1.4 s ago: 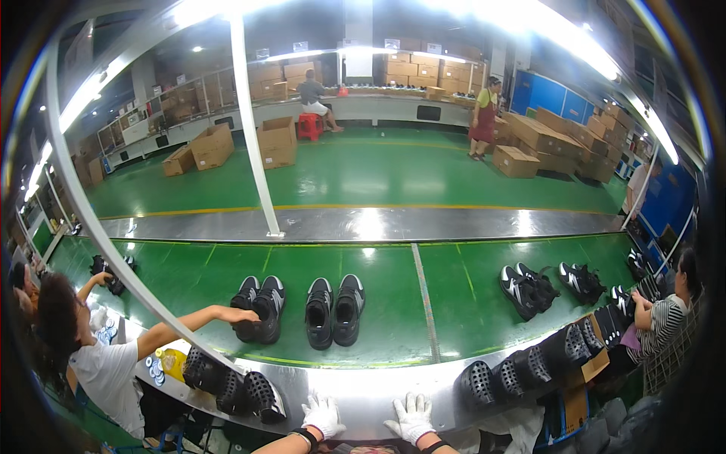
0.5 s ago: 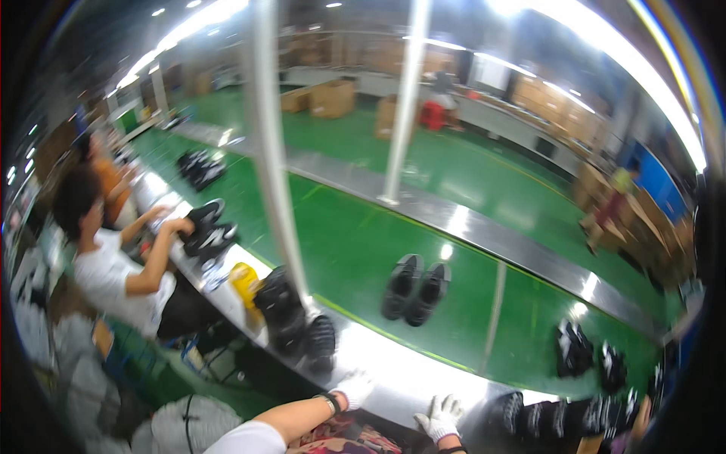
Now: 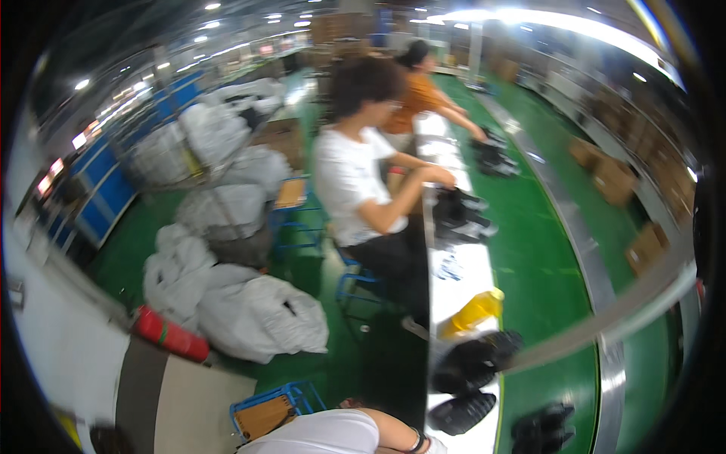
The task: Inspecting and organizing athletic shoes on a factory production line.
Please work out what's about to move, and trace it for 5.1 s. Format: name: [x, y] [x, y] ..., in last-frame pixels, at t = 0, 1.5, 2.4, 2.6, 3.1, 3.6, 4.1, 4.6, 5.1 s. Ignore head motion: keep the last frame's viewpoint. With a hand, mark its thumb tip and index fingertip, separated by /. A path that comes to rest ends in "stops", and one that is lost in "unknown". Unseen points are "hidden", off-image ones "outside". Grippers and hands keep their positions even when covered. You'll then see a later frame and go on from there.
blue metal stool with wooden seat: [270, 414] [270, 414] [271, 423] [274, 419] [301, 415] [307, 430] [312, 416] [317, 408] [322, 402]
left hand: [434, 441]/[437, 434] [346, 428]/[344, 427] [303, 441]/[299, 439] [305, 436]/[303, 433] [325, 426]/[330, 421] [340, 440]/[342, 439] [344, 439]/[334, 436] [380, 437]/[374, 437] outside

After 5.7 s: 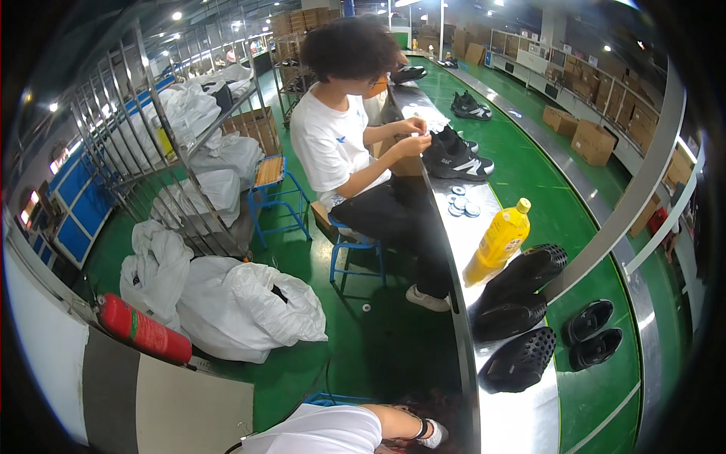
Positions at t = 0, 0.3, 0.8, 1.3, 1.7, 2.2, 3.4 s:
left hand: [431, 443]/[431, 441] [439, 443]/[435, 441] [435, 449]/[437, 446] [427, 436]/[425, 432] [436, 434]/[433, 430] [461, 446]/[465, 445] outside

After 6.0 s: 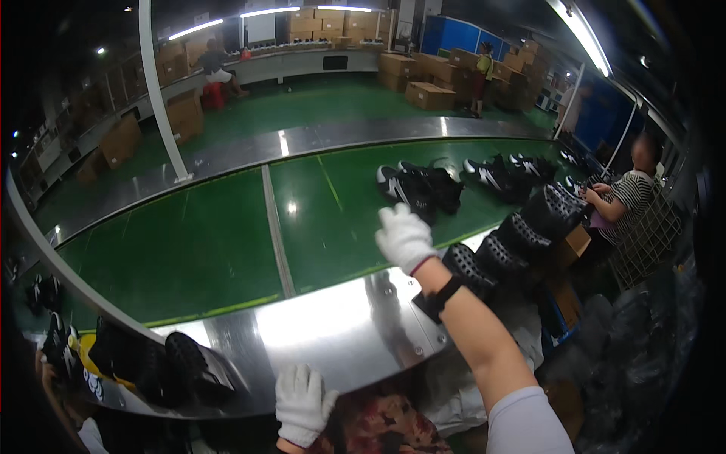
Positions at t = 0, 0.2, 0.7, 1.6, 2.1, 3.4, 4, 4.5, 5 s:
black and silver sneaker, left foot: [405, 193] [401, 192] [403, 197] [324, 306] stops
black and silver sneaker, right foot: [434, 184] [430, 180] [422, 182] [382, 305] [387, 312] [383, 315] [379, 324] [384, 317] [386, 337]
black perforated shoe insert: [467, 267] [467, 267] [467, 267] [467, 267] [464, 269] [440, 325] [387, 331] hidden hidden
left hand: [333, 391]/[317, 382] [336, 396]/[317, 369] [332, 400]/[315, 376] [321, 344]/[298, 323] [403, 371]/[396, 341] [397, 331]/[394, 318] [369, 313]/[360, 305] [385, 323]/[379, 319] [360, 349]/[366, 332]
right hand: [385, 236]/[389, 224] [419, 206]/[423, 194] [426, 209]/[435, 201] [353, 377]/[358, 361] [488, 286]/[476, 274] [447, 352]/[461, 326] [401, 343]/[400, 323] [375, 331]/[383, 312] [426, 312]/[414, 319]

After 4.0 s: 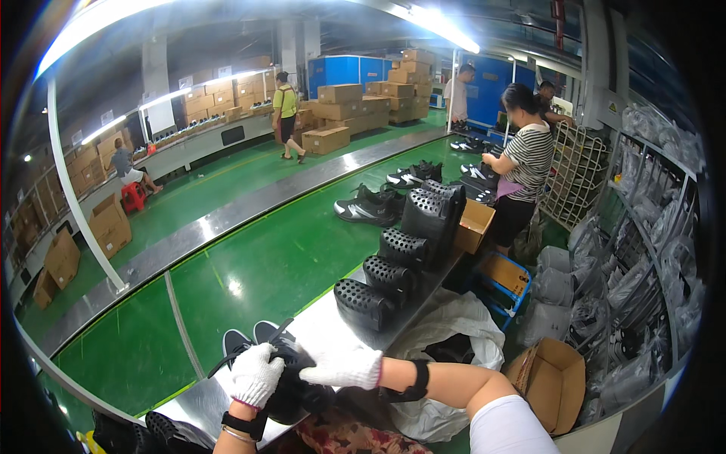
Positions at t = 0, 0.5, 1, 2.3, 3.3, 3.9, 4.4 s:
black and silver sneaker, left foot: [237, 350] [237, 350] [237, 350] [237, 350] [237, 350] [243, 377] [249, 383]
black and silver sneaker, right foot: [293, 365] [297, 359] [295, 374] [283, 349] stops
black perforated shoe insert: [176, 434] [176, 434] [176, 434] [176, 434] [169, 441] [296, 393] [294, 400]
left hand: [280, 359]/[274, 355] [297, 364]/[291, 362] [283, 389]/[280, 374] [202, 434]/[172, 424] [154, 447]/[152, 435] [246, 398]/[235, 379] [260, 388]/[250, 374]
right hand: [308, 376]/[305, 360] [296, 372]/[300, 355] [318, 345]/[311, 354] [323, 327]/[312, 315] outside/[186, 446] [317, 406]/[312, 376] [297, 398]/[302, 377]

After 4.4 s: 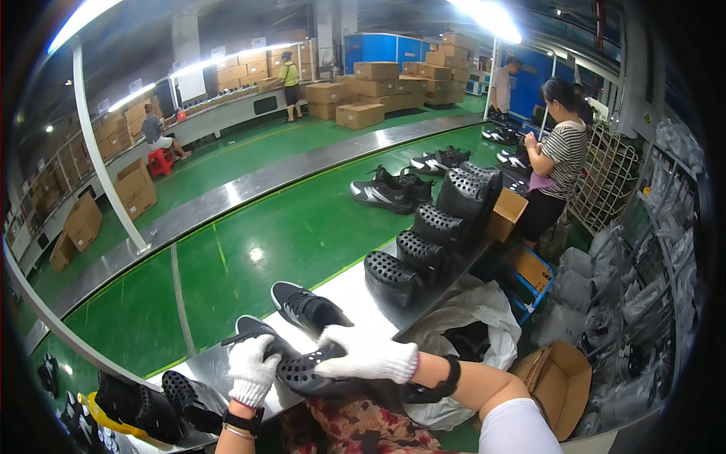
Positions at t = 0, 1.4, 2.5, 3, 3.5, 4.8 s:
black and silver sneaker, left foot: [268, 350] [271, 346] [281, 361] [281, 360] [263, 324] [182, 298]
black and silver sneaker, right foot: [311, 311] [311, 311] [311, 311] [308, 319] [286, 293] [199, 278]
left hand: [278, 356]/[270, 341] [289, 363]/[288, 354] [266, 387]/[259, 375] [272, 400]/[258, 388] [280, 384]/[265, 367] [263, 390]/[257, 389]
right hand: [319, 368]/[326, 347] [288, 356]/[282, 325] [288, 346]/[282, 343] [336, 335]/[332, 314] [290, 354]/[287, 334] [313, 343]/[314, 328]

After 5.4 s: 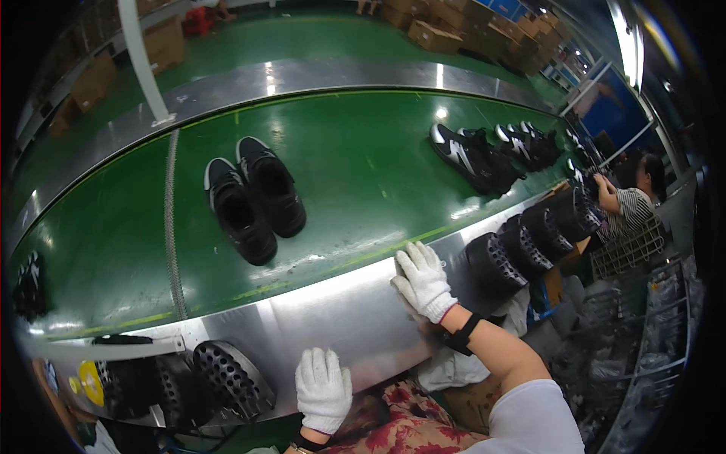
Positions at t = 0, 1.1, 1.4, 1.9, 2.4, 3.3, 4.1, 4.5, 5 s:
black and silver sneaker, left foot: [465, 160] [450, 170] [447, 170] [351, 209] [334, 289] [338, 299] [347, 302] [363, 330] [367, 341]
black and silver sneaker, right foot: [492, 157] [479, 165] [479, 163] [390, 199] [387, 275] [384, 284] [394, 294] [405, 314] [405, 314]
left hand: [342, 372]/[330, 354] [343, 362]/[325, 349] [353, 356]/[336, 346] [343, 297]/[316, 295] [347, 333]/[305, 300] [395, 367]/[397, 337] [398, 362]/[399, 340] [389, 389]/[392, 381] [407, 394]/[402, 382]
right hand: [397, 281]/[403, 255] [475, 194]/[478, 183] [466, 191]/[471, 191] [367, 227]/[386, 227] [367, 337]/[377, 326] [494, 291]/[497, 280] [515, 281]/[510, 270] [518, 271]/[516, 262] [532, 274]/[533, 264]

